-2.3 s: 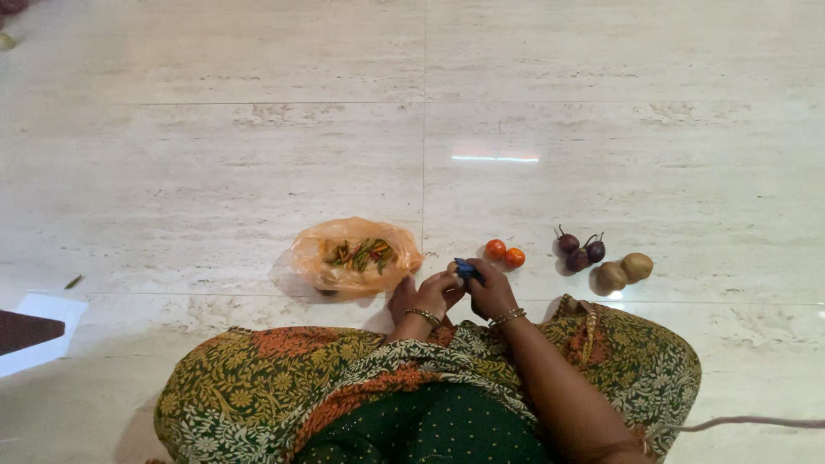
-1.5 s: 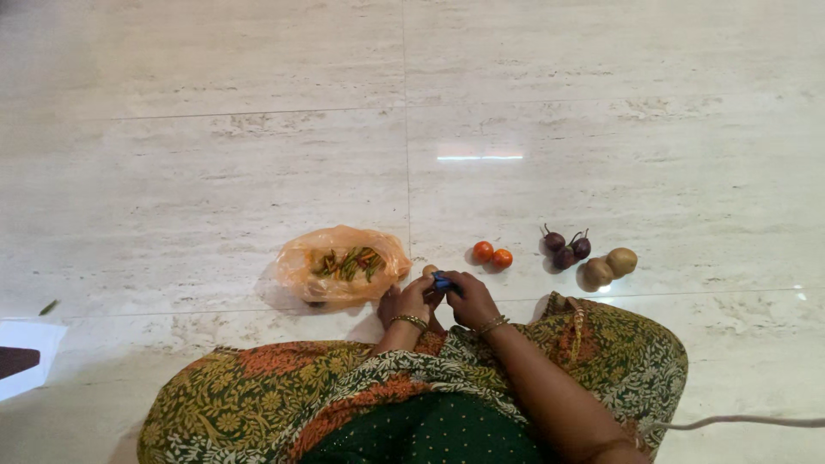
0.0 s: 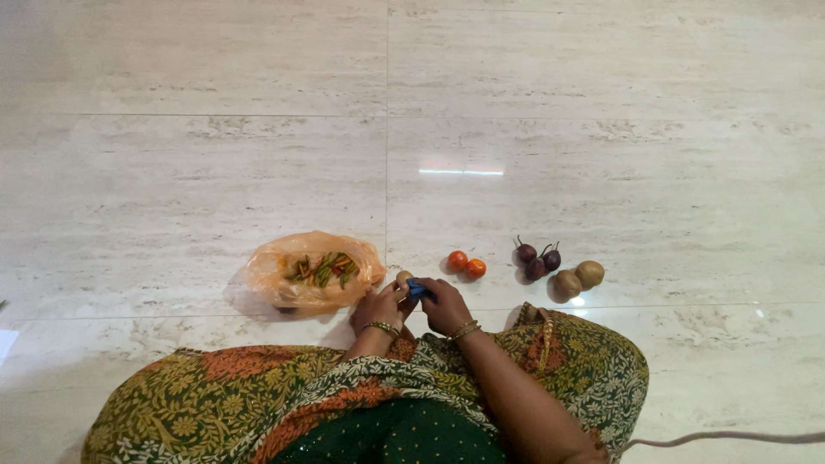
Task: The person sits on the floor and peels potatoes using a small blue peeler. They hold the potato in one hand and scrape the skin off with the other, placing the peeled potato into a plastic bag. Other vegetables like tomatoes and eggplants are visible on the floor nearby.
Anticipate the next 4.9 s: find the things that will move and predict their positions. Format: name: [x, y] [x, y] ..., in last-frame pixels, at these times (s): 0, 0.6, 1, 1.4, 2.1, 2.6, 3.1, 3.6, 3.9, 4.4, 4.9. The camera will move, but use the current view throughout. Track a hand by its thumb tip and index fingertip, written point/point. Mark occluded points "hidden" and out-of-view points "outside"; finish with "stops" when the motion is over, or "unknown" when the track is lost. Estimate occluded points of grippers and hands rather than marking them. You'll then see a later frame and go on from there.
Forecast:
small blue peeler: [416, 289] [419, 287] [434, 281] [420, 288] [428, 282] [424, 287] [415, 295] [432, 283] stops
small potato: [405, 281] [406, 279] [424, 287] [408, 281] [420, 287] [414, 284] [405, 285] [421, 292] [410, 287] [415, 289] [419, 294]
left hand: [402, 298]/[398, 288] [401, 289]/[400, 279] [422, 294]/[426, 282] [408, 287]/[411, 279] [420, 291]/[425, 281] [409, 289]/[415, 282] [401, 309]/[405, 286] [422, 293]/[425, 295] [411, 292]/[417, 285] [416, 298]/[420, 285] [421, 298]/[425, 288]
right hand: [423, 297]/[416, 281] [426, 298]/[419, 280] [437, 289]/[433, 273] [427, 298]/[420, 281] [435, 288]/[431, 274] [429, 296]/[424, 279] [423, 305]/[413, 285] [436, 291]/[432, 276] [426, 297]/[423, 281] [431, 295]/[426, 278] [434, 294]/[430, 279]

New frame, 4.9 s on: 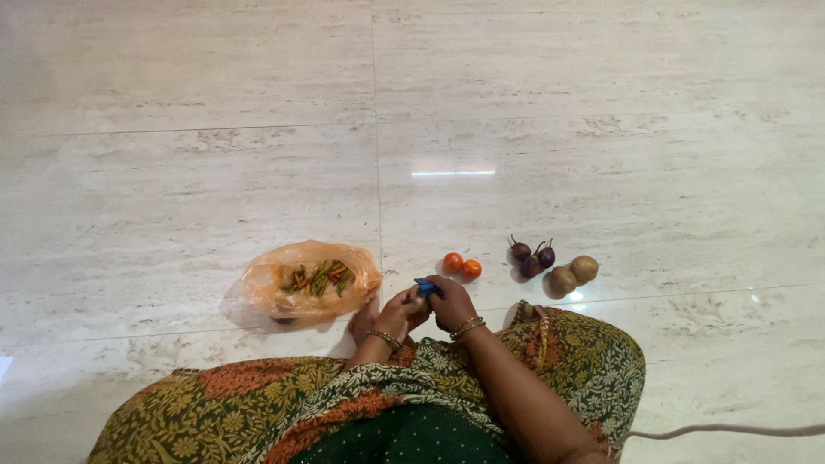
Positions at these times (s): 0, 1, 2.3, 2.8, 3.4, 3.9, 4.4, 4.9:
small blue peeler: [425, 287] [412, 297] [423, 289] [424, 290] [421, 295] [424, 292] [416, 294] [412, 299]
left hand: [419, 300]/[423, 290] [396, 298]/[395, 285] [409, 298]/[416, 291] [416, 299]/[422, 292] [411, 294]/[416, 293] [416, 300]/[423, 290] [408, 296]/[413, 290] [396, 295]/[398, 291]
right hand: [431, 295]/[426, 281] [420, 307]/[412, 290] [425, 296]/[422, 284] [429, 299]/[422, 285] [423, 302]/[421, 287] [426, 299]/[423, 290] [418, 303]/[417, 289] [415, 309]/[411, 295]

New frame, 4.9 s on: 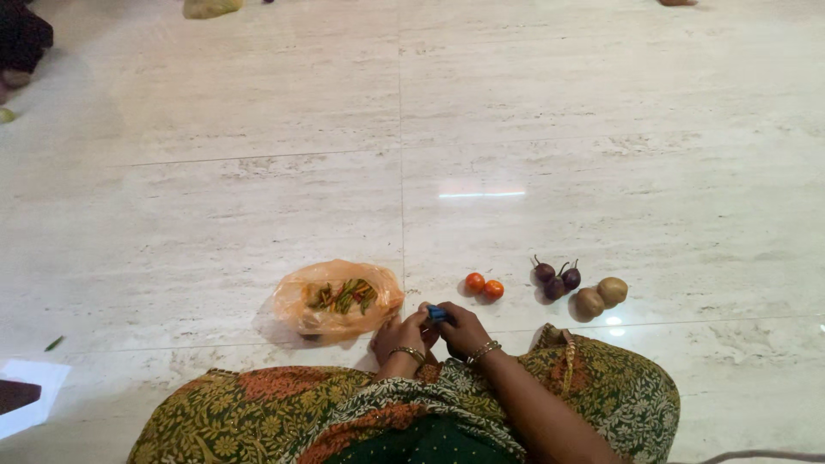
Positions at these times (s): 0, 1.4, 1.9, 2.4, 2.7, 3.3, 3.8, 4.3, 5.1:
small blue peeler: [437, 314] [446, 316] [461, 313] [447, 317] [460, 309] [451, 313] [443, 323] [449, 313] [434, 321]
small potato: [427, 312] [439, 332] [450, 326] [437, 315] [449, 324] [443, 327] [434, 326] [441, 324] [430, 310]
left hand: [421, 311]/[423, 307] [440, 318]/[442, 324] [448, 319]/[451, 320] [432, 313]/[439, 314] [448, 317]/[453, 317] [440, 313]/[445, 323] [431, 311]/[436, 315] [438, 316]/[443, 313] [423, 307]/[434, 302]
right hand: [440, 325]/[436, 311] [450, 322]/[447, 313] [460, 317]/[459, 312] [452, 326]/[448, 314] [461, 315]/[457, 305] [454, 321]/[451, 308] [447, 329]/[444, 314] [451, 320]/[447, 309] [441, 331]/[437, 313]

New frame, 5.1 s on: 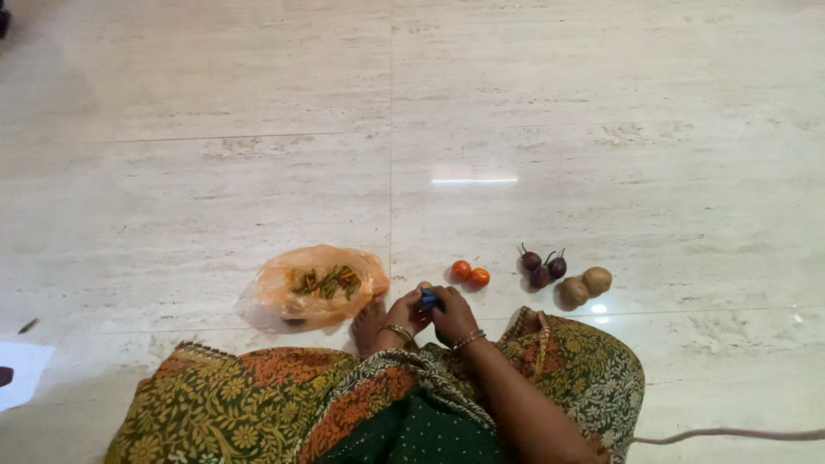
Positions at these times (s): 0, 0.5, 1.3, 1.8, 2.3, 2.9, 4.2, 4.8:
small blue peeler: [429, 299] [443, 283] [442, 276] [439, 280] [432, 288] stops
right hand: [436, 309]/[432, 292] [448, 290]/[443, 274] [447, 283]/[441, 266] [445, 288]/[438, 273] [438, 298]/[431, 281] stops

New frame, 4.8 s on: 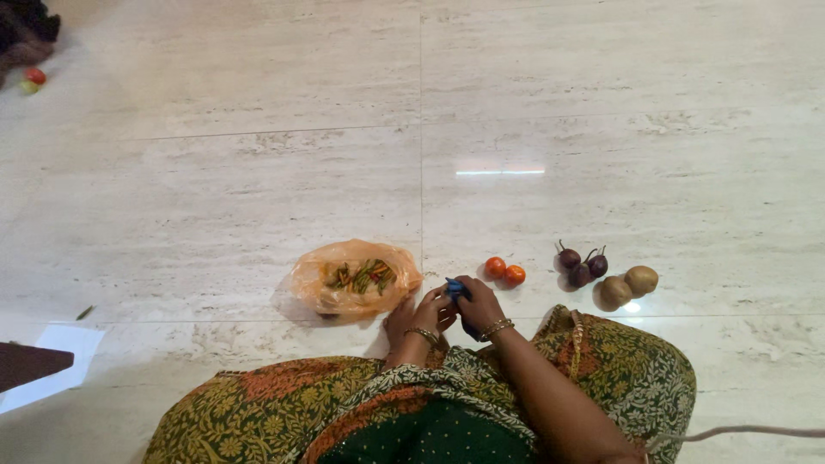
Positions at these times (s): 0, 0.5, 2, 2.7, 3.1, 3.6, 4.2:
small blue peeler: [455, 289] [463, 287] [441, 296] [468, 285] [474, 281] [461, 281] [450, 283]
small potato: [447, 298] [454, 301] [433, 305] [461, 294] [465, 295] [452, 293] [441, 294]
left hand: [447, 294]/[448, 287] [456, 296]/[457, 293] [433, 293]/[438, 290] [461, 284]/[463, 282] [467, 290]/[467, 288] [455, 287]/[455, 282] [444, 289]/[445, 285]
right hand: [458, 298]/[455, 284] [464, 293]/[462, 280] [443, 303]/[441, 289] [469, 291]/[469, 278] [474, 285]/[472, 275] [463, 285]/[460, 274] [452, 292]/[451, 278]

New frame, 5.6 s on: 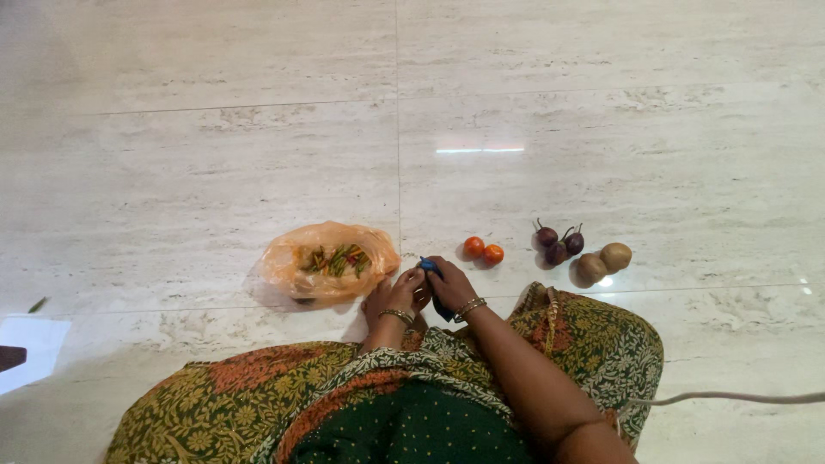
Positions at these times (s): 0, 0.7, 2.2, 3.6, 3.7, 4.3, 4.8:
small blue peeler: [428, 267] [430, 266] [428, 263] [610, 230] [619, 243] [601, 269] [581, 219]
left hand: [416, 271]/[421, 270] [425, 277]/[427, 276] [422, 276]/[421, 272] [403, 282]/[402, 282] [407, 287]/[401, 280] [415, 285]/[410, 278] [417, 284]/[412, 278]
right hand: [430, 273]/[428, 260] [433, 270]/[432, 260] [431, 268]/[429, 257] [594, 227]/[609, 231] [606, 240]/[620, 246] [591, 253]/[606, 257] [572, 221]/[588, 216]

